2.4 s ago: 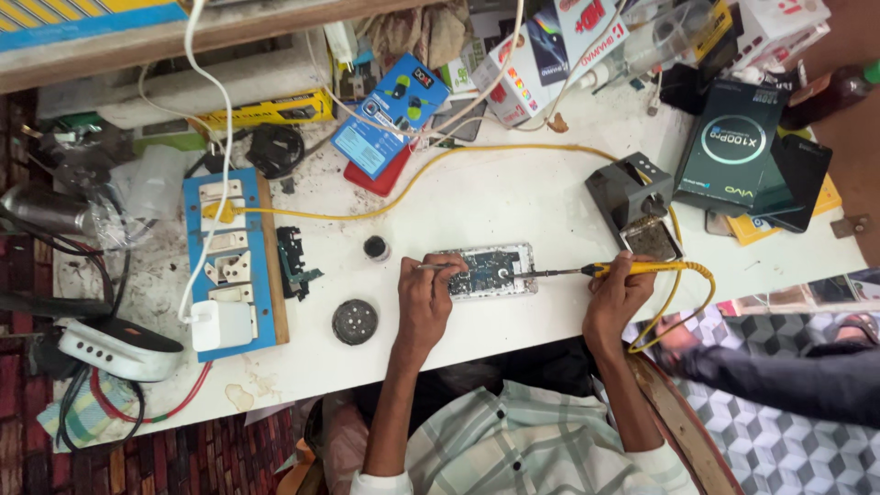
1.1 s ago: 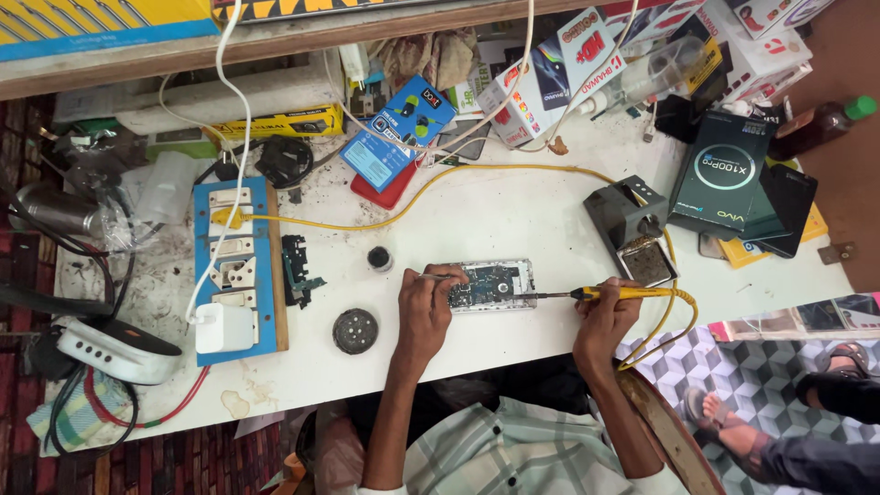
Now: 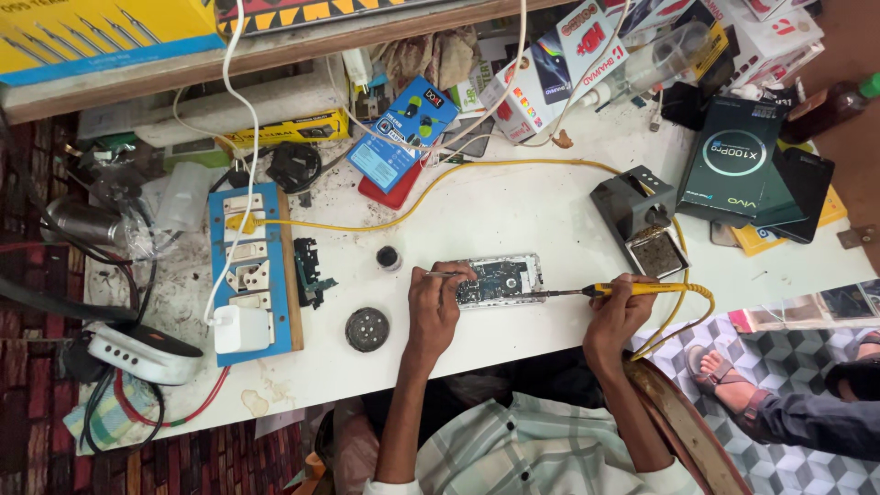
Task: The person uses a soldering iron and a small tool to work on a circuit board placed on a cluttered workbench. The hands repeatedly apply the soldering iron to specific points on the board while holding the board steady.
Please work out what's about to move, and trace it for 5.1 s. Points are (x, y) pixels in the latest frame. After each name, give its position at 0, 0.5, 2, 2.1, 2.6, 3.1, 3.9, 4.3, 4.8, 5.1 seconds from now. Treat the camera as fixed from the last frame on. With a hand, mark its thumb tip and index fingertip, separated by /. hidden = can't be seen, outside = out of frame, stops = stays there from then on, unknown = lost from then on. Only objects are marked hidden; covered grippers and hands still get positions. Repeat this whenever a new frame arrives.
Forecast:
yellow soldering iron: (602, 290) (609, 283) (610, 280) (611, 280) (615, 277) (609, 273) stops
thin metal tweezers: (443, 274) (448, 260) (413, 261) (422, 269) (411, 270) (425, 270) (414, 265) stops
left hand: (455, 275)/(464, 279) (467, 263)/(457, 266) (429, 261)/(434, 242) (437, 268)/(441, 252) (421, 273)/(440, 266) (440, 273)/(443, 261) (431, 266)/(436, 254) (435, 261)/(444, 251) (430, 261)/(443, 259) (431, 263)/(441, 261)
right hand: (625, 276)/(623, 281) (627, 270)/(628, 271) (645, 271)/(639, 272) (642, 270)/(636, 273) (645, 263)/(633, 269) (637, 259)/(628, 270) stops

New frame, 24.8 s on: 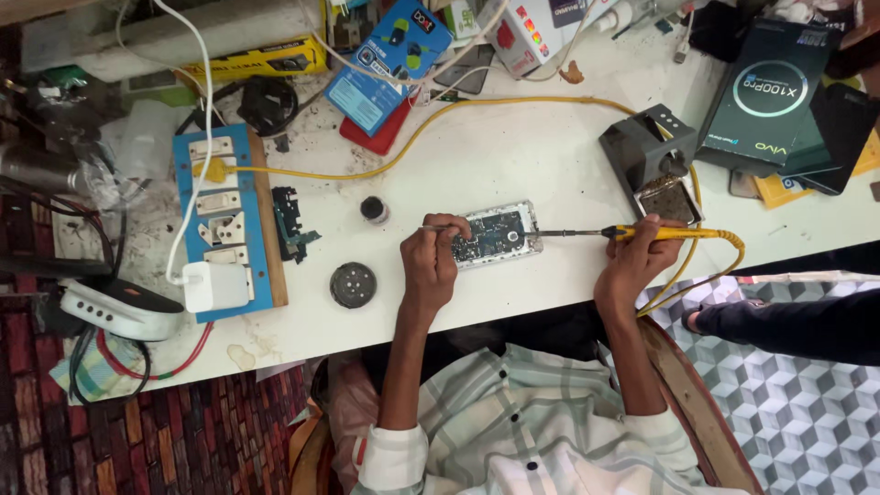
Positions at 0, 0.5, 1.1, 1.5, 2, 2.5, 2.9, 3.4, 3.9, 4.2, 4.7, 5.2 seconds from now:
thin metal tweezers: (437, 228) (439, 229) (443, 227) (445, 227) (444, 225) (444, 227) (446, 220) (441, 218) (447, 212) stops
left hand: (450, 223)/(451, 233) (451, 222)/(453, 236) (454, 225)/(459, 235) (456, 223)/(456, 238) (457, 221)/(458, 236) (455, 222)/(457, 235) (451, 222)/(458, 230) (451, 219)/(465, 224) (457, 217)/(468, 221) (461, 215)/(471, 222) (462, 212)/(475, 222) (456, 216)/(467, 218)
right hand: (655, 216)/(652, 225) (652, 220)/(640, 242) (648, 209)/(641, 225) (649, 210)/(643, 224) (637, 208)/(635, 220) (643, 211)/(640, 222) (640, 208)/(637, 217) stops

